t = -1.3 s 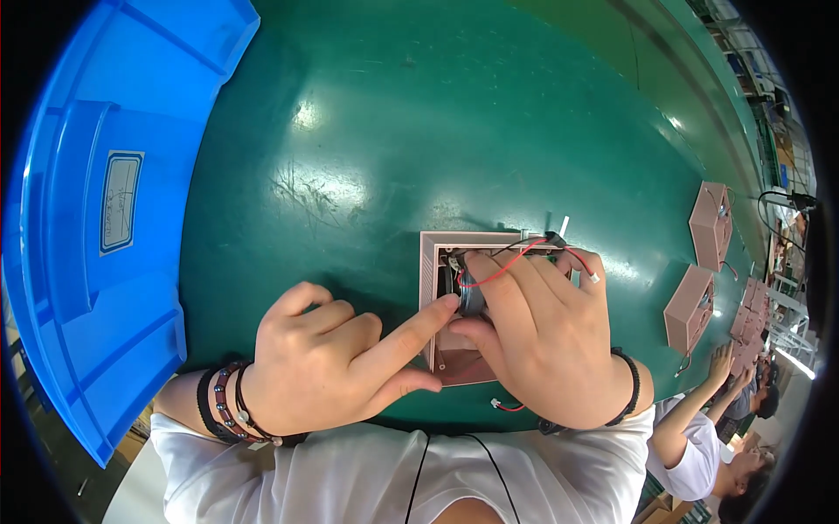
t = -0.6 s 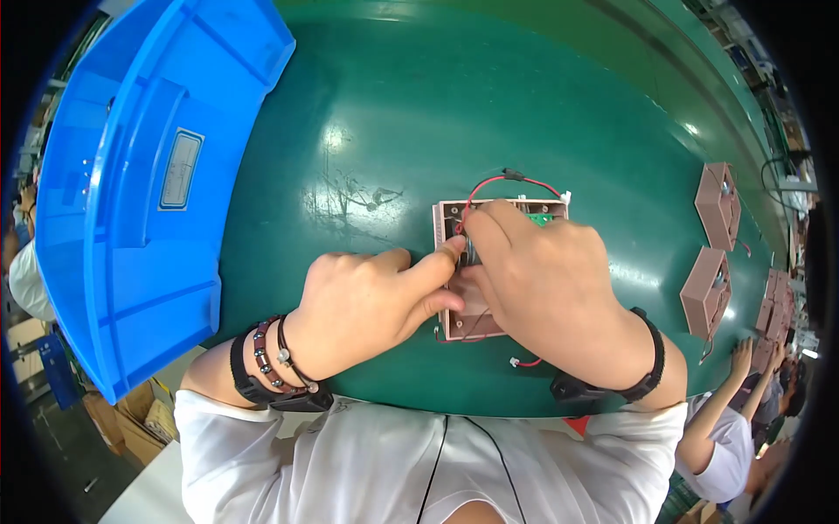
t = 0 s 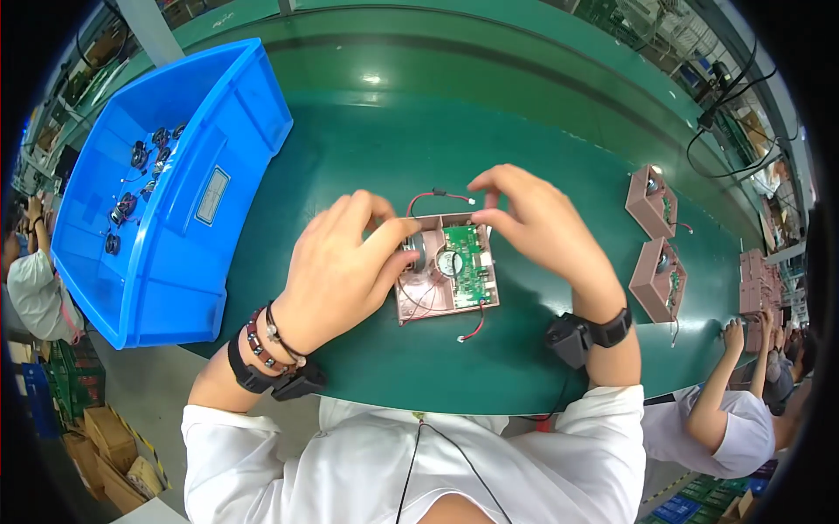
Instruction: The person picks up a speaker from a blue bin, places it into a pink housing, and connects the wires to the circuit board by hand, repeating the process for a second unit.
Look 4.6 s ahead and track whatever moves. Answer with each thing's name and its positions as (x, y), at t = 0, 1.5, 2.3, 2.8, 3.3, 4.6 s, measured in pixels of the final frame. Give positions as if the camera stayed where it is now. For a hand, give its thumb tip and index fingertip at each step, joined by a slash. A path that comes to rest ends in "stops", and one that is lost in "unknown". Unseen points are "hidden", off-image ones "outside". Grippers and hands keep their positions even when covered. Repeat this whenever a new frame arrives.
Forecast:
left hand: (410, 257)/(413, 223) (419, 261)/(423, 216) (410, 280)/(406, 226) (410, 280)/(407, 232) unknown
right hand: (477, 211)/(484, 187) (455, 242)/(464, 233) (458, 244)/(468, 233) (463, 247)/(468, 240) (457, 240)/(461, 231) (461, 245)/(461, 231)

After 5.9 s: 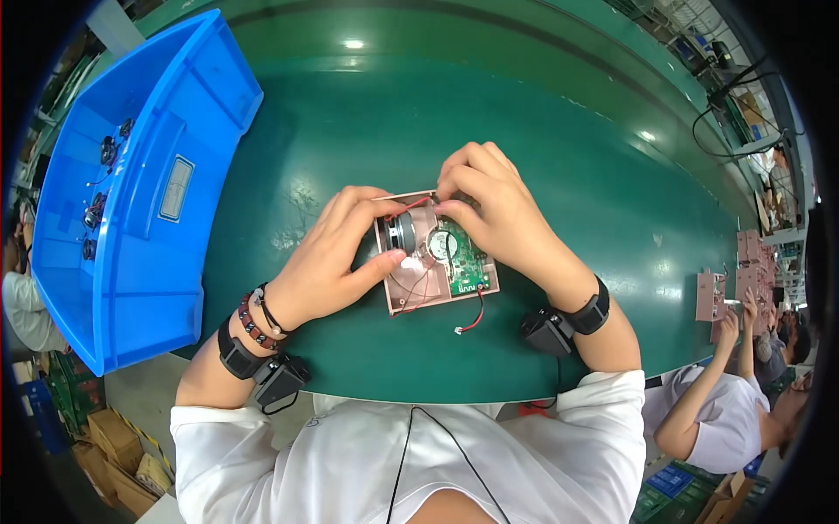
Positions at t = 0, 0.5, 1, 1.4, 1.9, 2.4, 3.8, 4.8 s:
left hand: (396, 256)/(398, 209) (398, 258)/(398, 211) (398, 254)/(400, 206) (396, 246)/(398, 195) (375, 207)/(372, 169) (407, 207)/(405, 202) (394, 201)/(391, 183) (410, 214)/(408, 209)
right hand: (442, 211)/(449, 199) (444, 215)/(451, 205) (448, 217)/(454, 206) (446, 216)/(453, 208) (427, 287)/(433, 251) (436, 213)/(439, 201) (434, 301)/(434, 292) (443, 208)/(448, 204)

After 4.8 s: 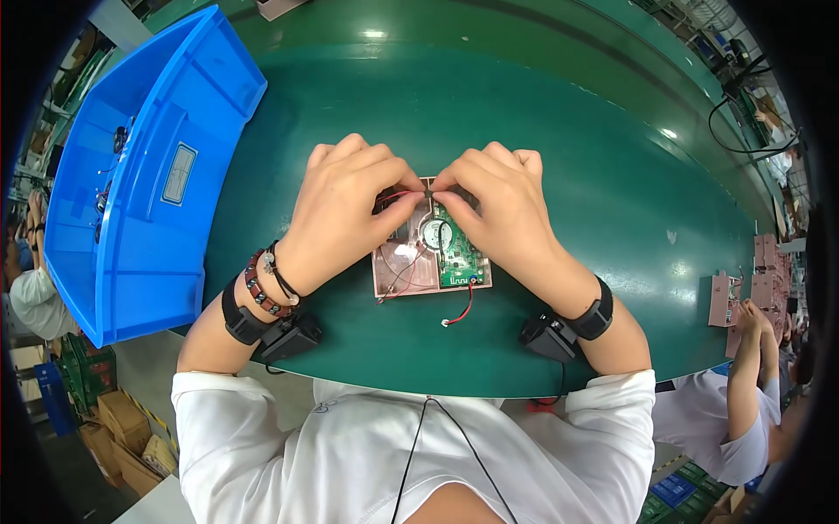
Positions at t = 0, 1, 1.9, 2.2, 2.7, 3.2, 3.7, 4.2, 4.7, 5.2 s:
pink housing with circuit board: (431, 238) (449, 218) (699, 212) stops
pink housing with circuit board: (279, 7) (279, 7) outside (465, 74) (463, 208) (438, 213) (437, 214) (430, 213) (436, 205) (436, 205)
round black speaker with wires: hidden hidden hidden hidden hidden hidden (101, 149) hidden (386, 231) (415, 231)
left hand: (407, 199)/(404, 194) (395, 71)/(393, 55) (363, 9)/outside (445, 101)/(434, 89) (49, 159)/(46, 145) (122, 207)/(126, 176) (109, 168)/(99, 144) unknown
right hand: (442, 193)/(446, 189) (438, 276)/(442, 269) (655, 194)/(668, 184) (544, 153)/(545, 138) (493, 259)/(491, 227) (473, 282)/(474, 247) (460, 283)/(465, 247) (455, 280)/(459, 266) (404, 299)/(418, 234) (420, 271)/(425, 193)

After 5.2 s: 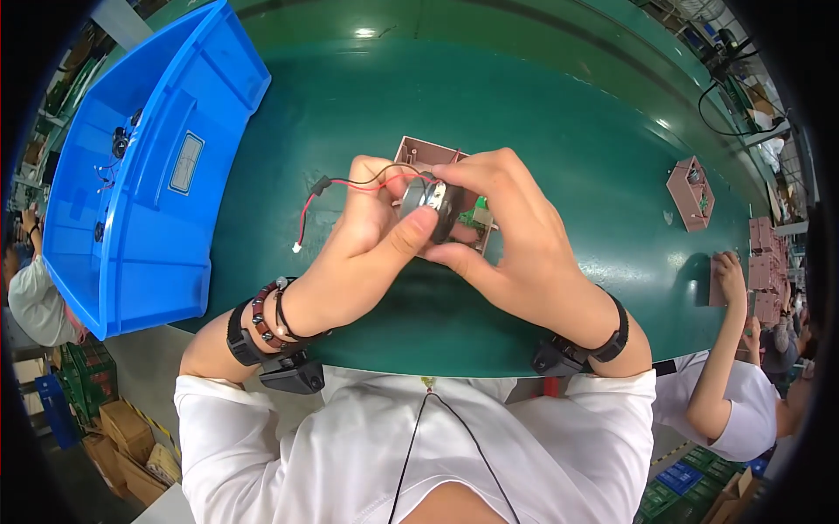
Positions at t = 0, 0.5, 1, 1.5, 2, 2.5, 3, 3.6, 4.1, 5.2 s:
pink housing with circuit board: (443, 183) (443, 183) (446, 205) (446, 257) (430, 265) (430, 266) (433, 269) (442, 275) (442, 274) (448, 263)
round black speaker with wires: (431, 208) (428, 259) (512, 125) (429, 227) (426, 241) (423, 248) (424, 253) (423, 264) (421, 256) (415, 242)
left hand: (413, 204)/(427, 182) (387, 186)/(447, 220) (424, 249)/(411, 195) (402, 319)/(386, 293) (387, 329)/(390, 316) (404, 334)/(408, 289) (403, 324)/(409, 248) (401, 327)/(405, 251) (397, 314)/(410, 269) (392, 252)/(407, 237)
right hand: (434, 250)/(439, 172) (441, 294)/(414, 216) (508, 153)/(512, 98) (431, 262)/(442, 204) (424, 267)/(437, 227) (419, 265)/(430, 224) (413, 271)/(432, 233) (423, 277)/(435, 236) (429, 284)/(431, 237) (463, 234)/(455, 208)

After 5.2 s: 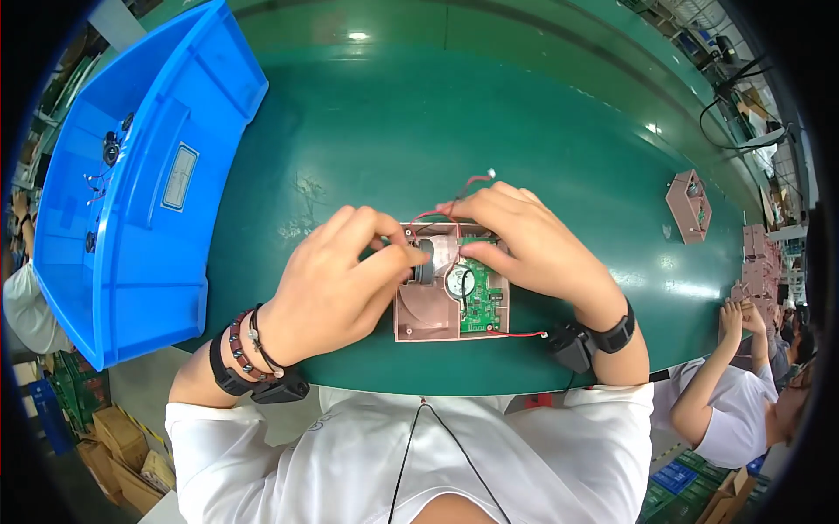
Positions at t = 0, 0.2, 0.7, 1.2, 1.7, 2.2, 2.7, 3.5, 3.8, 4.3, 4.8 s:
left hand: (396, 272)/(412, 257) (423, 263)/(430, 245) (450, 272)/(441, 248) (446, 321)/(439, 310) (425, 340)/(418, 328) (416, 293)/(420, 283) (414, 275)/(423, 266) (405, 276)/(411, 268) (397, 239)/(404, 225) (440, 240)/(448, 228) (428, 235)/(426, 233)
right hand: (467, 252)/(459, 225) (460, 240)/(452, 220) (472, 237)/(467, 229) (495, 205)/(507, 186) (505, 197)/(497, 187) (461, 270)/(467, 261) (474, 261)/(478, 255) (473, 250)/(481, 242) (471, 246)/(482, 237) (460, 240)/(465, 224) (461, 238)/(467, 237)

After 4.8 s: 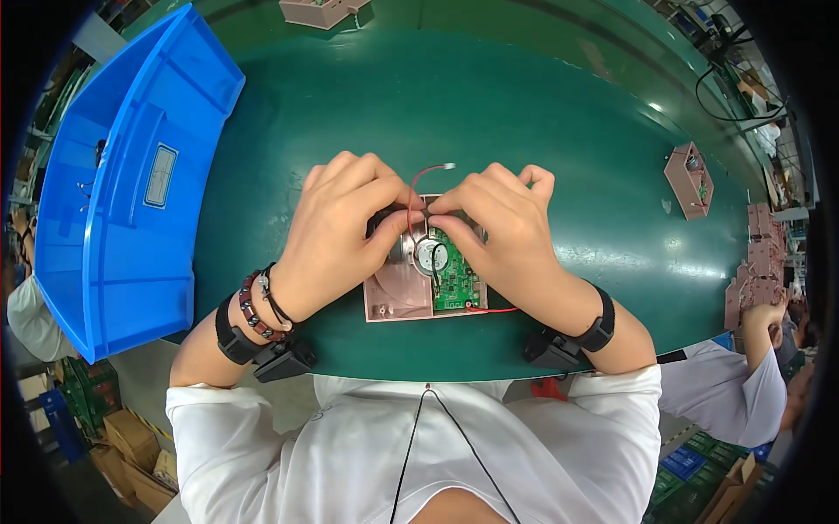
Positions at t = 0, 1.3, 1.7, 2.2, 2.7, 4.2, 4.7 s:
pink housing with circuit board: (426, 259) (478, 194) (633, 124) (650, 130) stops
round black speaker with wires: (387, 229) (449, 172) (633, 102) (653, 113) hidden hidden hidden
pink housing with circuit board: (323, 10) outside outside (475, 11) (410, 211) (413, 229) (413, 229)
left hand: (404, 213)/(401, 211) (427, 30)/(429, 2) (438, 11)/outside (453, 36)/(446, 30) (446, 261)/(429, 257) (118, 204)/(123, 176) unknown
right hand: (439, 215)/(444, 213) (483, 257)/(480, 252) (622, 144)/(622, 139) (642, 143)/(646, 137) (611, 156)/(621, 132) (540, 183)/(536, 180) (500, 139)/(493, 129)

